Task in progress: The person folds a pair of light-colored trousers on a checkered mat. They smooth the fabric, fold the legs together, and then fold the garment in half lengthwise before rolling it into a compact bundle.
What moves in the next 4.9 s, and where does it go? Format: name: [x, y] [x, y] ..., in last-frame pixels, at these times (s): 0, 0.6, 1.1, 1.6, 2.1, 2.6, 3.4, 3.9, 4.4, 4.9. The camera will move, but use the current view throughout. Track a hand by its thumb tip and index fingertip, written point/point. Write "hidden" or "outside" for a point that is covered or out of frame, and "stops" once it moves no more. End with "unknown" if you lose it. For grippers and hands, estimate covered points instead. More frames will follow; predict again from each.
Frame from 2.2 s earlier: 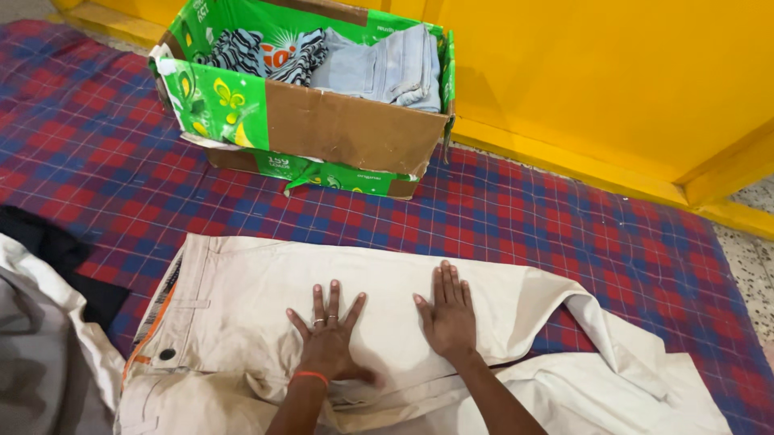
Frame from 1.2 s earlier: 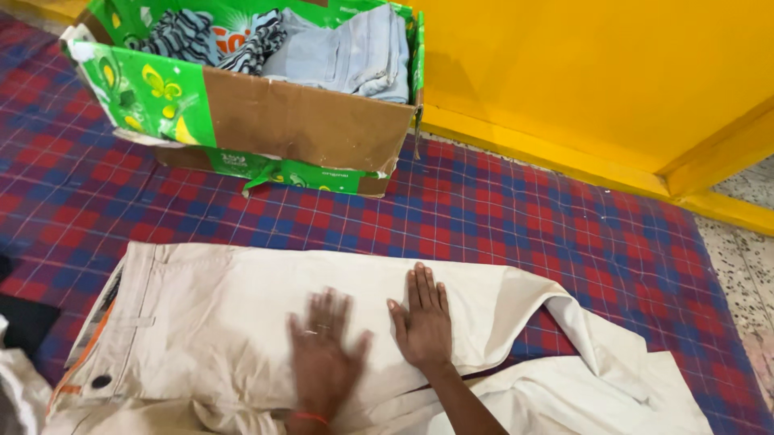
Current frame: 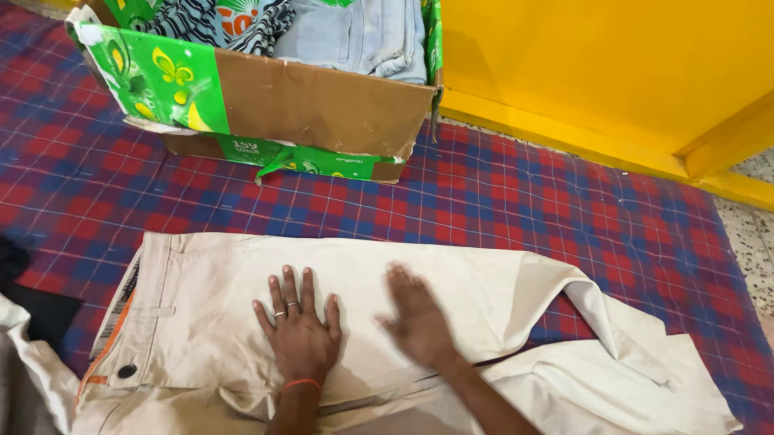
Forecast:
left hand: [331, 299]/[305, 271] [438, 302]/[431, 268] [407, 280]/[393, 248] [380, 277]/[362, 245] [377, 276]/[362, 245] [378, 274]/[361, 244] [461, 292]/[449, 261] [382, 280]/[365, 247] stops
right hand: [382, 312]/[398, 269] [441, 284]/[460, 250] [440, 283]/[458, 250] [442, 279]/[463, 249] [447, 284]/[468, 246] [400, 323]/[415, 285] [475, 281]/[498, 254] [475, 278]/[499, 254] [434, 287]/[454, 249] [390, 312]/[411, 271]

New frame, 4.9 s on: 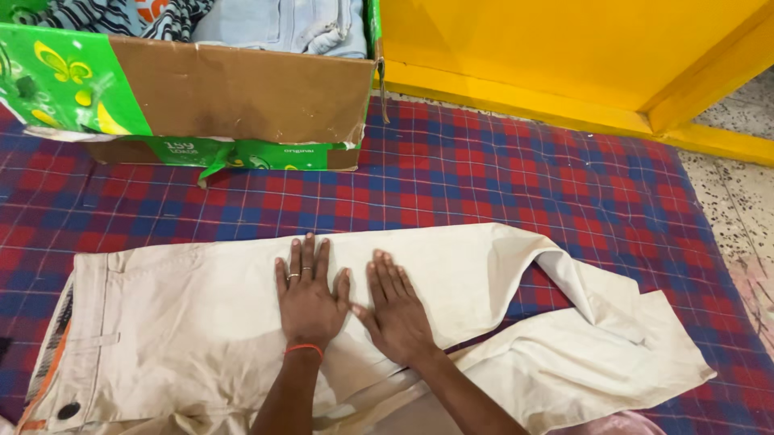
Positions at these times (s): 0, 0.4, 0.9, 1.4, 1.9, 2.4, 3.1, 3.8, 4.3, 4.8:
light beige trousers: [345, 344] [345, 344] [345, 344] [345, 344] [345, 344] [345, 344] [367, 326] [334, 358] [292, 409] [297, 429]
left hand: [345, 272]/[324, 241] [339, 276]/[319, 245] [437, 273]/[425, 241] [367, 287]/[349, 254] [368, 282]/[350, 250] [366, 283]/[348, 251] [431, 235]/[418, 213] [288, 272]/[294, 254] [355, 369]/[353, 273] [355, 378]/[355, 276]
right hand: [358, 307]/[376, 263] [445, 262]/[467, 228] [446, 264]/[467, 230] [441, 253]/[468, 228] [457, 255]/[481, 224] [420, 300]/[439, 259] [447, 341]/[437, 310] [302, 398]/[303, 384] [486, 291]/[486, 272] [565, 288]/[560, 279]

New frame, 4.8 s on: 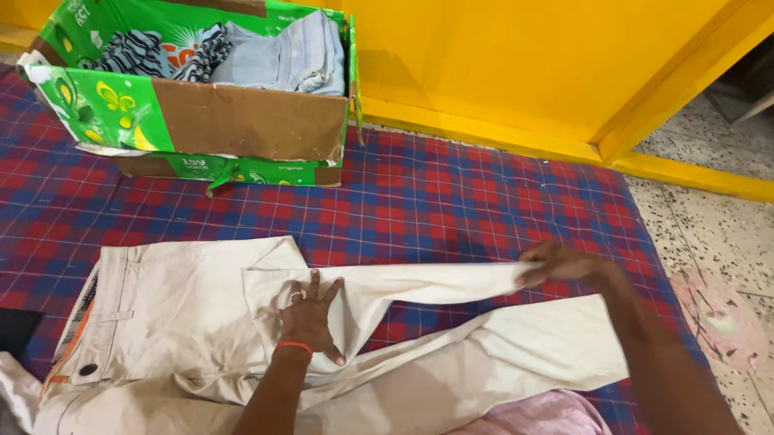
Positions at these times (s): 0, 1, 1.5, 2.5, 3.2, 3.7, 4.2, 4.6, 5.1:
left hand: [336, 365]/[339, 277] [331, 369]/[339, 277] [335, 370]/[341, 277] [339, 309]/[317, 278] [324, 307]/[295, 276] [296, 303]/[264, 278] [294, 304]/[263, 278] [400, 313]/[380, 282] [332, 301]/[307, 273]
right hand: [520, 286]/[519, 280] [428, 277]/[440, 248] [407, 289]/[434, 265] [395, 291]/[420, 262] [395, 289]/[420, 262] [344, 296]/[374, 267] [400, 289]/[423, 260] stops

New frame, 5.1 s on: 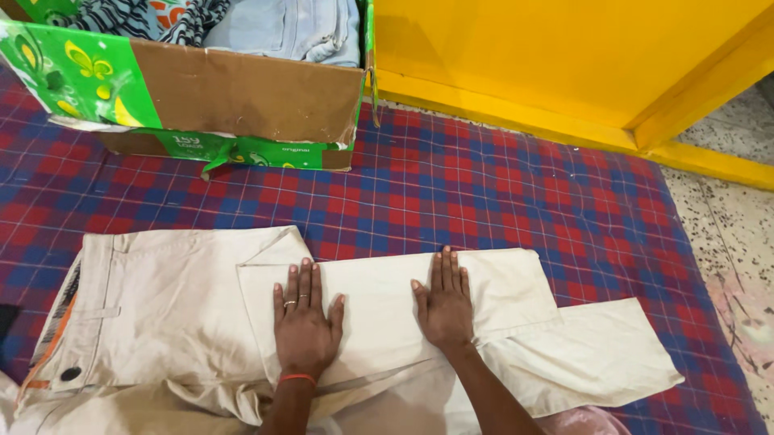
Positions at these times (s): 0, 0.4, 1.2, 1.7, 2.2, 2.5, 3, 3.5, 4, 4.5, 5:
light beige trousers: [272, 338] [272, 338] [272, 338] [272, 338] [272, 338] [272, 338] [272, 338] [312, 338] [277, 316] [277, 328] [285, 337]
left hand: [339, 298]/[312, 266] [339, 298]/[312, 265] [430, 300]/[423, 267] [429, 299]/[421, 264] [437, 305]/[424, 266] [436, 304]/[422, 265] [426, 306]/[415, 267] [324, 285]/[315, 265] [372, 267]/[368, 242] [329, 376]/[332, 363] [354, 335]/[360, 307]
right hand: [417, 283]/[441, 255] [356, 324]/[373, 283] [475, 281]/[489, 248] [439, 304]/[454, 269] [473, 280]/[497, 253] [492, 258]/[513, 231] [449, 291]/[463, 257] [471, 275]/[475, 245] [472, 262]/[470, 239] [476, 342]/[481, 324] [388, 349]/[391, 318]

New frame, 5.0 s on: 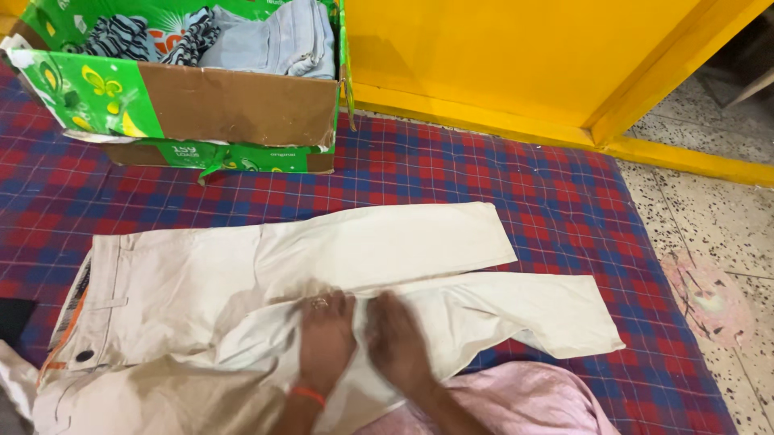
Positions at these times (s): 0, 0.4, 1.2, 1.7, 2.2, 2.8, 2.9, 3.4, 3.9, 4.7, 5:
light beige trousers: [278, 320] [283, 311] [283, 311] [283, 311] [283, 311] [303, 306] [302, 302] [291, 308] stops
left hand: [342, 320]/[347, 295] [341, 333]/[323, 298] [362, 333]/[348, 303] [363, 332]/[353, 297] [365, 329]/[351, 296] [445, 277]/[431, 267] [441, 274]/[428, 265] [353, 303]/[366, 281] [375, 343]/[365, 303] [370, 322]/[343, 288] [401, 305]/[370, 277]
right hand: [374, 331]/[375, 303] [420, 306]/[432, 272] [410, 326]/[436, 297] [418, 294]/[429, 261] [446, 321]/[470, 291] [449, 378]/[439, 360] [435, 379]/[427, 361] [337, 408]/[334, 405] [371, 339]/[378, 297] [446, 299]/[461, 270] [448, 302]/[466, 273]

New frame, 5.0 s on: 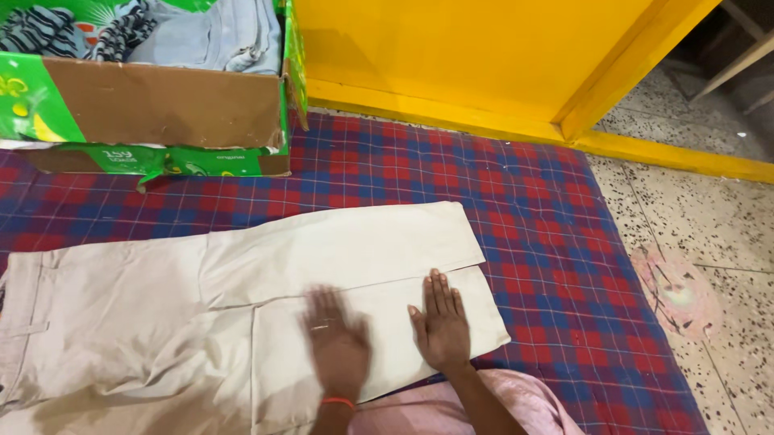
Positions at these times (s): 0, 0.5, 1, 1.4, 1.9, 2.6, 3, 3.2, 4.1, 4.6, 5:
light beige trousers: [242, 320] [242, 320] [242, 320] [242, 320] [242, 320] [242, 320] [243, 354] [237, 356] [253, 322] [258, 317] [263, 311]
left hand: [362, 316]/[328, 289] [345, 316]/[323, 281] [343, 318]/[321, 283] [394, 332]/[382, 299] [362, 333]/[346, 299] [281, 414]/[290, 362] outside/[206, 430] outside [91, 414]/[92, 372] [111, 388]/[120, 358] [153, 366]/[169, 334]
right hand: [413, 309]/[431, 278] [402, 309]/[423, 277] [433, 290]/[458, 264] [406, 327]/[423, 292] [365, 332]/[378, 298] outside/[290, 380] [327, 434]/[304, 399] [338, 403]/[315, 382] [322, 333]/[324, 285] [333, 309]/[320, 288] [369, 307]/[367, 283]

